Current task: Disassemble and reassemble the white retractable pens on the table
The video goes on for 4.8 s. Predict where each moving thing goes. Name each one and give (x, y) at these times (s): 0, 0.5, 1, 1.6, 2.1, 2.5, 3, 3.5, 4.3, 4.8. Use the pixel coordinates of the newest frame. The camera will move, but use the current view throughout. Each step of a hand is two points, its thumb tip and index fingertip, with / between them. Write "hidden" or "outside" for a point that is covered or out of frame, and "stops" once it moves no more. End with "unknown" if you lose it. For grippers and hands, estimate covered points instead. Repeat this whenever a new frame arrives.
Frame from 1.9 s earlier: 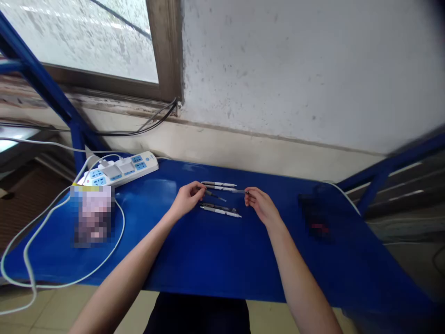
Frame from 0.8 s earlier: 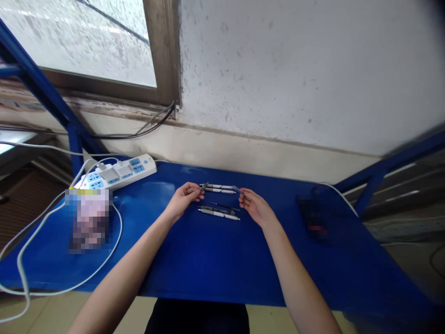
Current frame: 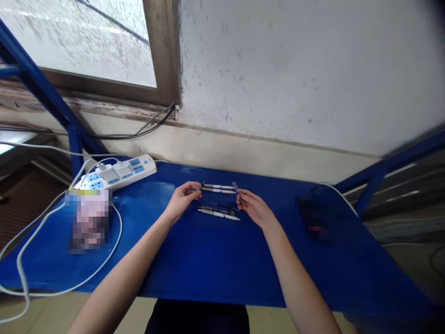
clear pen barrel: (236, 187) (236, 188) (237, 193) (233, 197) (232, 196) (233, 196) (233, 196) (235, 196) (235, 198) (236, 189)
thin pen refill: (224, 206) (224, 206) (224, 206) (224, 206) (224, 207) (228, 195) (223, 192) (224, 193) (220, 192) (217, 189)
left hand: (203, 191)/(201, 186) (204, 191)/(199, 188) (201, 186)/(203, 187) (201, 188)/(203, 188) (200, 186)/(204, 192) (202, 188)/(205, 190) (207, 194)/(208, 190) (205, 192)/(208, 196) (205, 191)/(207, 190) (201, 187)/(204, 189)
right hand: (242, 195)/(238, 191) (240, 196)/(238, 193) (238, 197)/(239, 196) (238, 202)/(236, 201) (234, 208)/(235, 209) (239, 198)/(238, 199) (236, 199)/(235, 202) (241, 193)/(240, 193) (241, 194)/(239, 196) (239, 195)/(237, 196)

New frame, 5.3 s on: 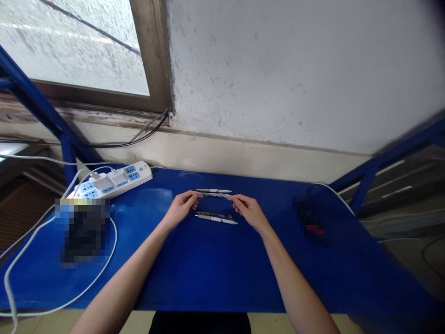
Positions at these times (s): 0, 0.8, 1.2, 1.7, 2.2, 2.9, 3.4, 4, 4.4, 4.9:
clear pen barrel: (228, 197) (222, 197) (222, 197) (222, 197) (222, 197) (223, 198) (224, 195) (224, 196) (221, 204) (221, 204)
left hand: (199, 194)/(202, 196) (202, 197)/(203, 195) (203, 198)/(202, 193) (200, 194)/(202, 204) (203, 198)/(203, 196) (202, 197)/(201, 199) (201, 197)/(202, 194) (202, 199)/(203, 195) (200, 204)/(203, 203) (196, 203)/(199, 202)
right hand: (233, 199)/(228, 201) (233, 198)/(227, 196) (234, 198)/(229, 195) (234, 198)/(229, 195) (234, 198)/(228, 196) (233, 199)/(228, 197) (241, 194)/(229, 192) (239, 195)/(229, 194) (228, 204)/(225, 204) (231, 205)/(229, 206)

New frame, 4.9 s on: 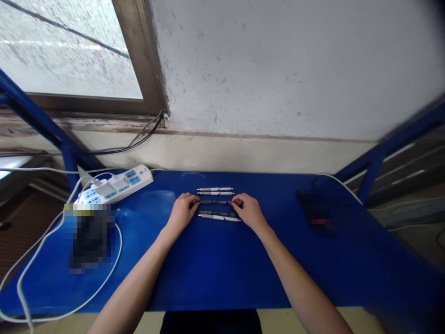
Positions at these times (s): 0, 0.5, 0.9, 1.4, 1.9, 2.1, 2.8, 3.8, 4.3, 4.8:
grey pen grip section: (207, 212) (207, 212) (210, 213) (211, 208) (212, 203) (212, 203) (210, 201) stops
clear pen barrel: (225, 214) (225, 214) (223, 213) (223, 207) (224, 203) (224, 203) (223, 202) (226, 200) stops
left hand: (198, 202)/(201, 201) (197, 200)/(201, 197) (209, 211)/(209, 212) (209, 210)/(211, 204) (209, 203)/(210, 201) (209, 203)/(211, 202) (206, 199)/(210, 200) (207, 200)/(208, 209) (209, 202)/(209, 199) (208, 200)/(208, 202)
right hand: (233, 203)/(232, 204) (236, 198)/(234, 196) (225, 214)/(225, 214) (227, 205)/(226, 208) (229, 200)/(229, 204) (229, 200)/(230, 205) (228, 199)/(228, 209) (233, 195)/(238, 207) (232, 194)/(233, 207) (232, 195)/(232, 207)

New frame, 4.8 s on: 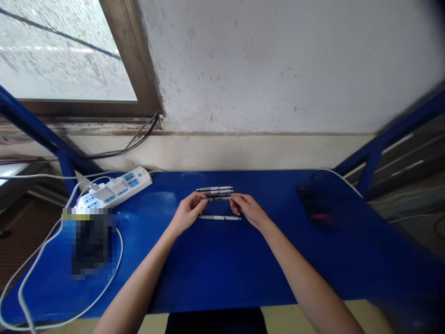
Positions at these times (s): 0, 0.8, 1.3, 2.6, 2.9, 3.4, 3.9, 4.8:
grey pen grip section: (207, 199) (198, 194) (193, 190) (194, 197) (196, 203) (197, 203) (194, 192) (193, 190)
clear pen barrel: (225, 199) (234, 194) (235, 193) (236, 191) (237, 190) (234, 191) (230, 187) (232, 185)
thin pen refill: hidden (213, 195) (209, 195) (211, 196) (214, 203) stops
left hand: (207, 200)/(207, 202) (198, 196)/(197, 194) (190, 191)/(189, 191) (203, 198)/(202, 201) (204, 204)/(205, 205) (203, 205)/(203, 201) (195, 193)/(197, 193) (193, 190)/(196, 187)
right hand: (231, 194)/(231, 206) (240, 194)/(242, 199) (240, 193)/(243, 199) (242, 191)/(243, 197) (243, 189)/(243, 196) (239, 191)/(238, 197) (236, 195)/(231, 192) (234, 196)/(233, 193)

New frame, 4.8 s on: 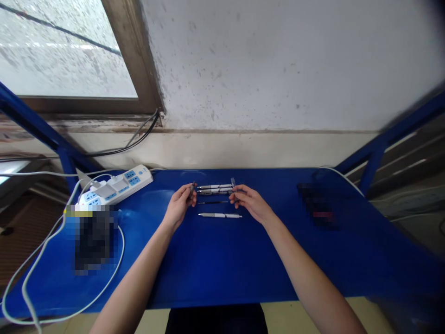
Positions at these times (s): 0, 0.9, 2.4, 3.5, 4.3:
thin pen refill: (213, 202) (213, 202) (214, 203) (221, 189) (220, 189)
left hand: (194, 188)/(197, 185) (193, 186)/(198, 188) (191, 186)/(198, 194) (199, 192)/(200, 189) (196, 189)/(200, 193)
right hand: (235, 194)/(234, 191) (237, 190)/(237, 190) (227, 203)/(227, 205) (235, 193)/(234, 195) (233, 195)/(234, 196)

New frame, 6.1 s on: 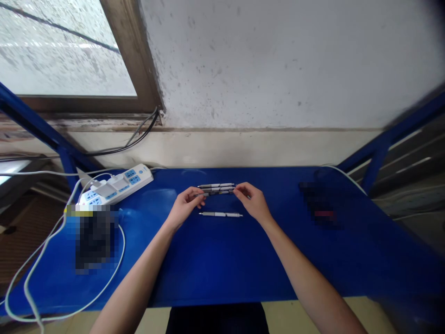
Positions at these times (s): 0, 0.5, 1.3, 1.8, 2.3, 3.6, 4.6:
clear pen barrel: (234, 189) (241, 186) (233, 191) (222, 194) (224, 192) (224, 192) (226, 188)
left hand: (205, 195)/(204, 193) (199, 190)/(199, 189) (197, 189)/(200, 190) (199, 189)/(200, 202) (199, 189)/(201, 198) (205, 196)/(205, 198) (201, 192)/(201, 188)
right hand: (235, 190)/(235, 191) (245, 191)/(248, 193) (237, 189)/(232, 193) (233, 194)/(227, 191) (235, 191)/(230, 190) (236, 190)/(232, 190) (242, 187)/(229, 186)

